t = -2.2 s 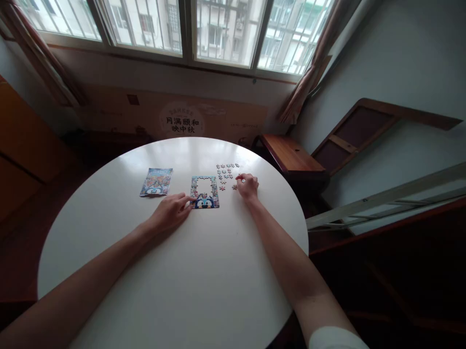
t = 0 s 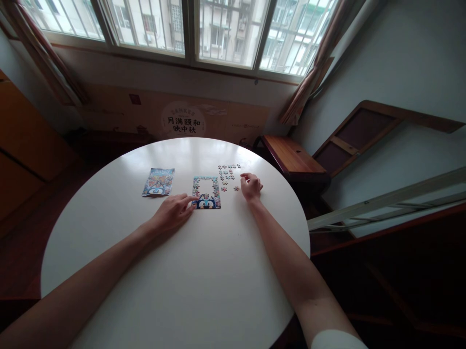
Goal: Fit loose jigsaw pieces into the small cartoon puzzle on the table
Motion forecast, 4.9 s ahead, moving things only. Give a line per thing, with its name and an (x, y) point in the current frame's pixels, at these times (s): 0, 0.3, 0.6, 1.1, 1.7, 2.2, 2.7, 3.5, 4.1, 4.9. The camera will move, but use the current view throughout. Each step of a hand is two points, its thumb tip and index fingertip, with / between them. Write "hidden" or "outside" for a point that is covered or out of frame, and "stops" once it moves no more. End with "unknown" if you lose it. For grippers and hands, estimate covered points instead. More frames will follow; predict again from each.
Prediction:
right hand: (244, 178)/(240, 177) (242, 180)/(239, 177) (226, 183)/(222, 179) (225, 186)/(222, 187) (222, 187)/(220, 177) (225, 187)/(220, 182) (224, 186)/(223, 185) stops

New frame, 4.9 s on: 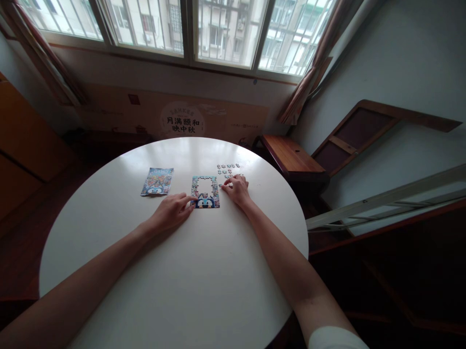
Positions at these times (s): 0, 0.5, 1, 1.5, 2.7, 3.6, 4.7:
small jigsaw piece: (221, 186) (221, 185) (222, 183) (222, 182) (209, 190) (217, 180) (216, 183)
right hand: (222, 185)/(224, 186) (222, 186)/(224, 187) (224, 185)/(222, 185) (223, 183)/(222, 184) (211, 188)/(209, 190) (217, 183)/(213, 177) (218, 188)/(213, 181)

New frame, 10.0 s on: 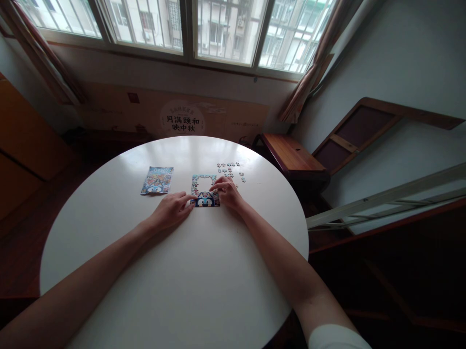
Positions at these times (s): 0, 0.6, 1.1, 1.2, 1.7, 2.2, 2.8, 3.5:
right hand: (219, 189)/(208, 192) (219, 188)/(208, 192) (222, 192)/(219, 196) (222, 192)/(219, 196) (222, 192)/(218, 197) (222, 192)/(218, 197) (222, 192)/(218, 197) (258, 174)/(254, 170)

